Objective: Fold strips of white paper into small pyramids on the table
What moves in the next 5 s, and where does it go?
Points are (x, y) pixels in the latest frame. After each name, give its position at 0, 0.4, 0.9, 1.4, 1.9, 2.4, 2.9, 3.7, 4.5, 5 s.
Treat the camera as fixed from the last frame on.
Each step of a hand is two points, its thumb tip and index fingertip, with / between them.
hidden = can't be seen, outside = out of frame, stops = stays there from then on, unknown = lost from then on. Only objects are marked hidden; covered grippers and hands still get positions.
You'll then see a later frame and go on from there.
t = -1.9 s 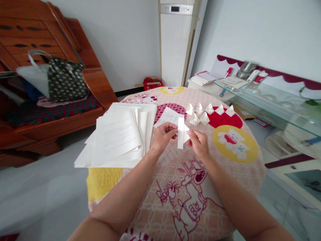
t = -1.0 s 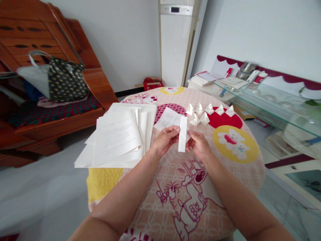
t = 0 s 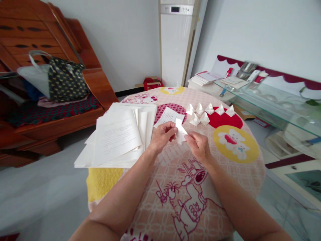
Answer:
small folded white paper piece: (181, 132) (185, 140) (183, 144) (184, 142) (185, 143) (185, 143) (184, 144) (185, 143) (188, 142) (192, 134)
left hand: (180, 128)/(176, 133) (187, 136)/(183, 139) (186, 140)/(183, 141) (190, 139)/(185, 134) (188, 138)/(185, 140) (186, 139)/(184, 141) (186, 132)/(178, 145) (188, 134)/(180, 144) (188, 137)/(183, 142) (183, 143)/(183, 136)
right hand: (187, 134)/(188, 142) (191, 132)/(187, 130) (188, 138)/(188, 139) (189, 134)/(188, 137) (187, 136)/(189, 140) (186, 137)/(190, 142) (188, 137)/(191, 142) (187, 138)/(189, 140) (195, 131)/(197, 136) (203, 124)/(201, 130)

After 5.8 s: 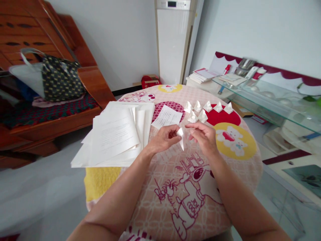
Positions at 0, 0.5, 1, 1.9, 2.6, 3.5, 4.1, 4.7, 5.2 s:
left hand: (182, 138)/(179, 139) (186, 140)/(181, 136) (188, 138)/(184, 135) (187, 137)/(185, 134) (186, 134)/(185, 130) (182, 127)/(177, 134) (183, 129)/(178, 135) (181, 133)/(182, 131) (175, 124)/(181, 124)
right hand: (189, 131)/(186, 128) (185, 134)/(185, 135) (188, 132)/(187, 136) (185, 133)/(186, 136) (186, 134)/(186, 136) (186, 133)/(186, 138) (183, 143)/(182, 140) (184, 139)/(185, 136) (183, 142)/(185, 144)

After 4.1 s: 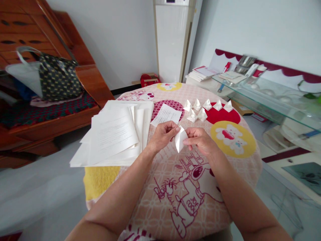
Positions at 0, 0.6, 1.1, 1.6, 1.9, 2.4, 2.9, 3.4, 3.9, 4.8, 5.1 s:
small folded white paper piece: (180, 138) (181, 134) (178, 136) (174, 138) (175, 138) (179, 137) (181, 137) (183, 140) (187, 139) (180, 132) (180, 132)
left hand: (182, 128)/(177, 134) (180, 132)/(182, 129) (174, 123)/(180, 123) (177, 131)/(175, 125) (177, 130)/(176, 126) (180, 128)/(179, 130) (181, 134)/(180, 135) (184, 135)/(181, 136) (185, 140)/(181, 139) (182, 130)/(176, 132) (180, 130)/(176, 132)
right hand: (183, 142)/(182, 139) (184, 138)/(184, 135) (183, 141)/(184, 143) (177, 147)/(176, 141) (178, 139)/(180, 145) (182, 134)/(187, 141) (184, 131)/(185, 132) (182, 134)/(185, 138) (187, 132)/(190, 137) (184, 132)/(184, 128) (184, 132)/(184, 133)

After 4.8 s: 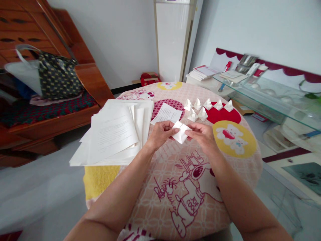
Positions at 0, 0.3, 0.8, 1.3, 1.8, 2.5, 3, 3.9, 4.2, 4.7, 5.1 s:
small folded white paper piece: (181, 132) (180, 132) (180, 132) (178, 135) (178, 135) (183, 130) (185, 129) (180, 137) (179, 138) (176, 132) (174, 130)
left hand: (182, 130)/(176, 132) (181, 130)/(176, 131) (181, 130)/(176, 130) (180, 126)/(175, 130) (178, 127)/(173, 132) (183, 131)/(180, 132) (182, 127)/(180, 130) (183, 131)/(181, 132) (182, 130)/(178, 134) (175, 123)/(171, 130) (172, 121)/(167, 128)
right hand: (184, 132)/(184, 128) (184, 131)/(184, 132) (185, 130)/(184, 134) (184, 133)/(183, 137) (182, 133)/(181, 136) (190, 128)/(188, 132) (191, 127)/(189, 130) (184, 134)/(185, 140) (183, 134)/(184, 140) (175, 138)/(175, 141) (175, 137)/(177, 144)

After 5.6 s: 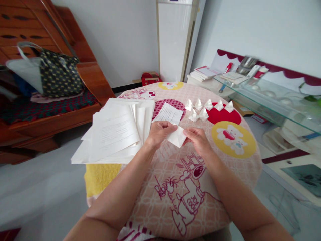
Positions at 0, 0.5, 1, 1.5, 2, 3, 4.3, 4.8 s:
small folded white paper piece: (177, 137) (181, 140) (186, 135) (186, 134) (177, 142) (185, 143) (182, 146) (180, 147)
left hand: (179, 126)/(173, 132) (182, 133)/(177, 136) (182, 128)/(177, 133) (181, 129)/(176, 134) (178, 130)/(177, 132) (181, 149)/(182, 142) (176, 151)/(179, 151) (176, 147)/(177, 150)
right hand: (182, 131)/(182, 137) (182, 132)/(183, 135) (189, 127)/(189, 129) (189, 127)/(190, 130) (180, 142)/(184, 146) (183, 144)/(187, 148) (188, 147)/(184, 147) (186, 148)/(183, 151)

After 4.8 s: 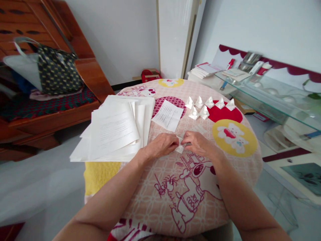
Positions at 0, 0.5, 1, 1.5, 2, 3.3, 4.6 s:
left hand: (176, 145)/(177, 148) (174, 145)/(174, 147) (173, 140)/(171, 144) (172, 140)/(169, 143) (172, 140)/(169, 142) (174, 141)/(180, 143) (172, 140)/(176, 133)
right hand: (186, 146)/(183, 149) (184, 143)/(185, 149) (184, 141)/(185, 144) (183, 139)/(184, 143) (182, 139)/(184, 142) (187, 138)/(186, 137) (179, 143)/(179, 141)

